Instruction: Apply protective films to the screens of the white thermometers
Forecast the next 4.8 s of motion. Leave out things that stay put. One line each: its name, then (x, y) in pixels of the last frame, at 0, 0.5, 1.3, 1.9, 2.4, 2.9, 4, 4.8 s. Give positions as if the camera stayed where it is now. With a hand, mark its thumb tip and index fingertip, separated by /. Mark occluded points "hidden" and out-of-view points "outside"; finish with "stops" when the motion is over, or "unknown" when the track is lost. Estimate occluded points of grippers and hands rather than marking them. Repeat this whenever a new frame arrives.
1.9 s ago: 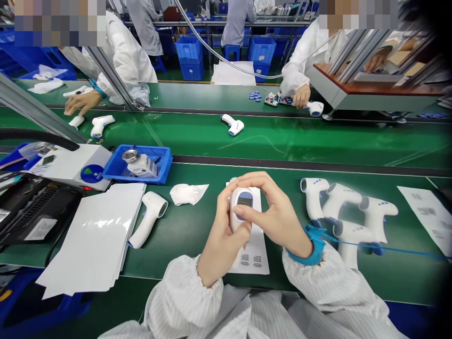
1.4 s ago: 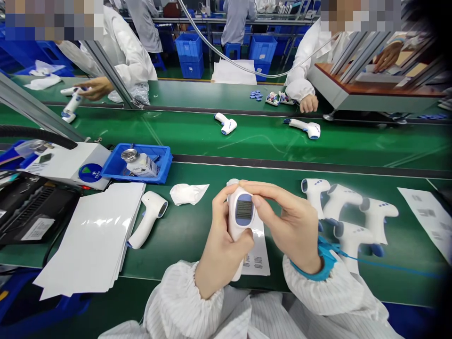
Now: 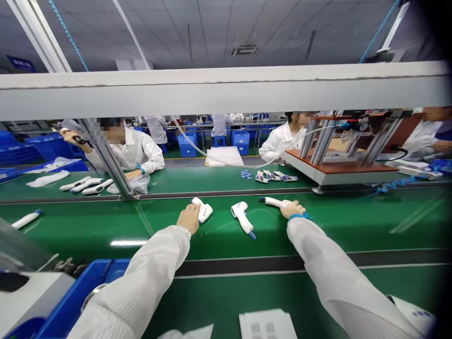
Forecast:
white infrared thermometer: (278, 202) (320, 304) outside stops
left hand: (204, 218)/(203, 209) (197, 210)/(197, 205) outside outside outside outside outside outside
right hand: (280, 204)/(285, 200) (337, 305)/(310, 294) outside outside outside outside outside outside

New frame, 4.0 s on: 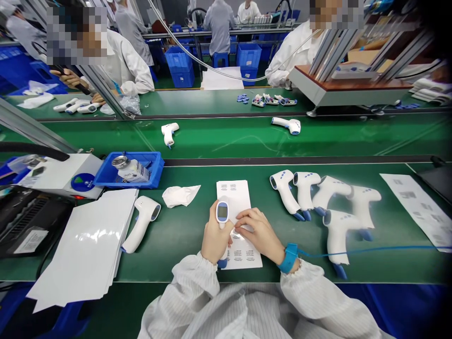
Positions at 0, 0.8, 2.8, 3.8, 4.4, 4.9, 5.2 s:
white infrared thermometer: (222, 226) (225, 222) (224, 219) (223, 218) (224, 217) (224, 215) (222, 219)
right hand: (238, 226)/(237, 228) (233, 204)/(231, 207) (231, 199)/(230, 204) (233, 202)/(230, 203) (233, 198)/(236, 203) (231, 207)/(233, 198) (230, 203)/(233, 197)

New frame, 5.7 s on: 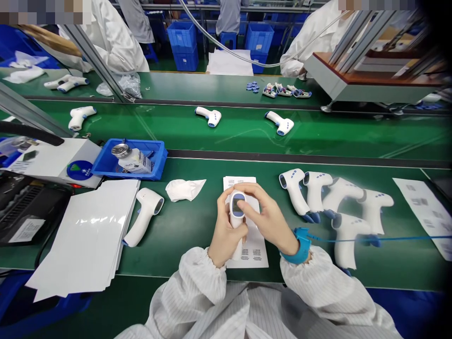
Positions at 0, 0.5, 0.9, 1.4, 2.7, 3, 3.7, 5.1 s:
white infrared thermometer: (237, 213) (231, 160) (89, 109) stops
white infrared thermometer: (209, 115) (209, 115) (192, 106) (189, 116) (239, 254) (245, 250) hidden (242, 248)
white infrared thermometer: (280, 122) (280, 122) (260, 109) (264, 164) (272, 182) stops
left hand: (248, 226)/(235, 191) (236, 197)/(232, 162) (195, 122)/(192, 116) (191, 114)/(190, 110) (246, 232)/(225, 203) (251, 233)/(231, 207) unknown
right hand: (240, 200)/(235, 190) (229, 170)/(229, 166) (251, 120)/(265, 113) (276, 173)/(261, 154) (259, 232)/(255, 233) (261, 246)/(256, 247) (265, 290)/(264, 298) (244, 219)/(245, 224)

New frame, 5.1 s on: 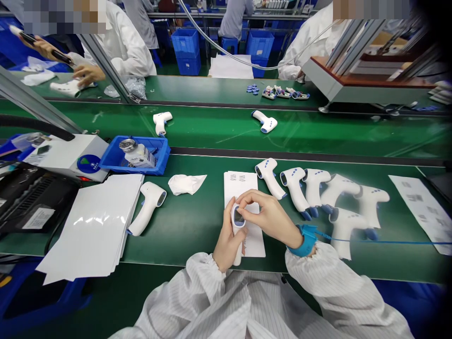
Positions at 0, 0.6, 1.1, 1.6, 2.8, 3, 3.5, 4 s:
white infrared thermometer: (238, 226) (236, 226) (235, 224) (235, 222) (241, 101) stops
white infrared thermometer: (265, 121) (265, 121) (265, 121) (265, 121) (208, 108) (194, 136) (209, 188) (216, 184)
right hand: (242, 208)/(243, 212) (242, 208)/(242, 212) (238, 219)/(236, 204) (236, 209)/(235, 205) (213, 119)/(215, 115) (212, 149)/(204, 139) (238, 202)/(234, 201) (234, 200)/(231, 203)

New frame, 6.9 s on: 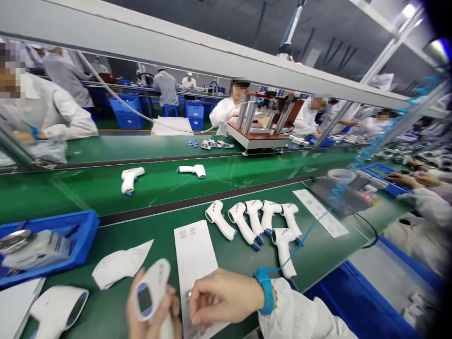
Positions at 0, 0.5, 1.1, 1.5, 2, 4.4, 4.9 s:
white infrared thermometer: (155, 297) (194, 275) (193, 273) (193, 274) (191, 273) hidden hidden
white infrared thermometer: (193, 170) (193, 170) (193, 170) (193, 170) (193, 170) (94, 184) (122, 230)
white infrared thermometer: hidden hidden (214, 175) (214, 175) (214, 175) (112, 176) (135, 223)
left hand: (171, 289)/(147, 267) (202, 262)/(186, 241) (201, 266)/(187, 241) (201, 268)/(187, 242) unknown
right hand: (192, 325)/(193, 322) (198, 271)/(197, 276) (195, 250)/(195, 255) (193, 247)/(192, 252) (193, 247)/(192, 253) (116, 178)/(124, 175) (145, 214)/(137, 203)

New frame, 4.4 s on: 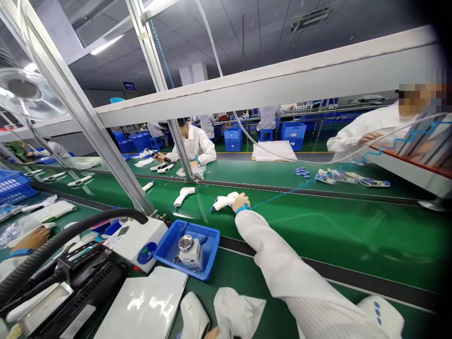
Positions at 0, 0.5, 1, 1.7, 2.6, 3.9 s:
white infrared thermometer: (222, 202) (244, 269) (224, 290) stops
white infrared thermometer: (233, 199) (256, 268) (256, 305) (259, 298) stops
right hand: (234, 201)/(239, 198) (263, 258)/(255, 239) (265, 289)/(254, 270) outside outside outside/(288, 334)

